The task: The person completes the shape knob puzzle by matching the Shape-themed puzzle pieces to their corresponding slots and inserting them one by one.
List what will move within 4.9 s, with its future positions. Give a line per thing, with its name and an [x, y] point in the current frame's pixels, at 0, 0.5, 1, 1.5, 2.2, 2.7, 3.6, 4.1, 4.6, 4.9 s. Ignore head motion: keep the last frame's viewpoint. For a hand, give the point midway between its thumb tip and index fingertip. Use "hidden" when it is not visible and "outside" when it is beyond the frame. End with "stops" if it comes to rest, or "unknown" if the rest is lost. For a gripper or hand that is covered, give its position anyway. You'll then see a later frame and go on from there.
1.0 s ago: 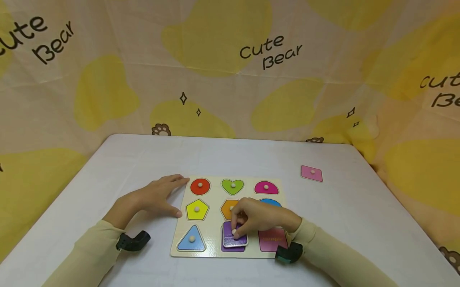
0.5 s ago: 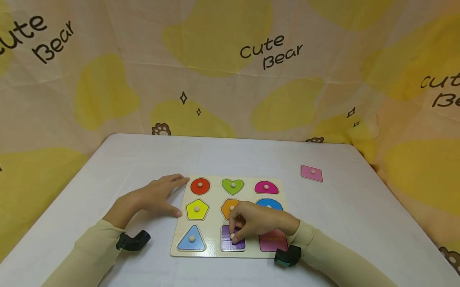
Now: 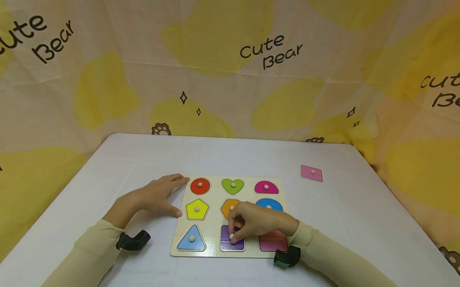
right hand: [229, 240] [229, 241] [229, 240] [233, 219] [258, 177] [278, 166] [305, 166] [309, 171] stops

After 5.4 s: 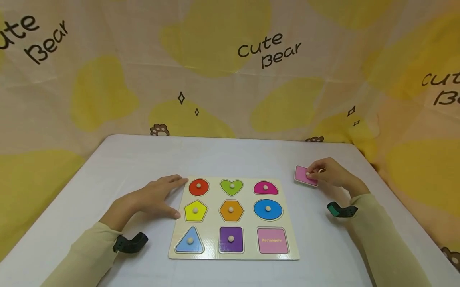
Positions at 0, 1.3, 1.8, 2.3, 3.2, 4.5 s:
pink rectangle puzzle piece: [306, 176] [285, 190] [285, 195] [283, 202] [280, 213] [275, 234]
right hand: [304, 176] [284, 190] [283, 194] [281, 202] [279, 213] [274, 234]

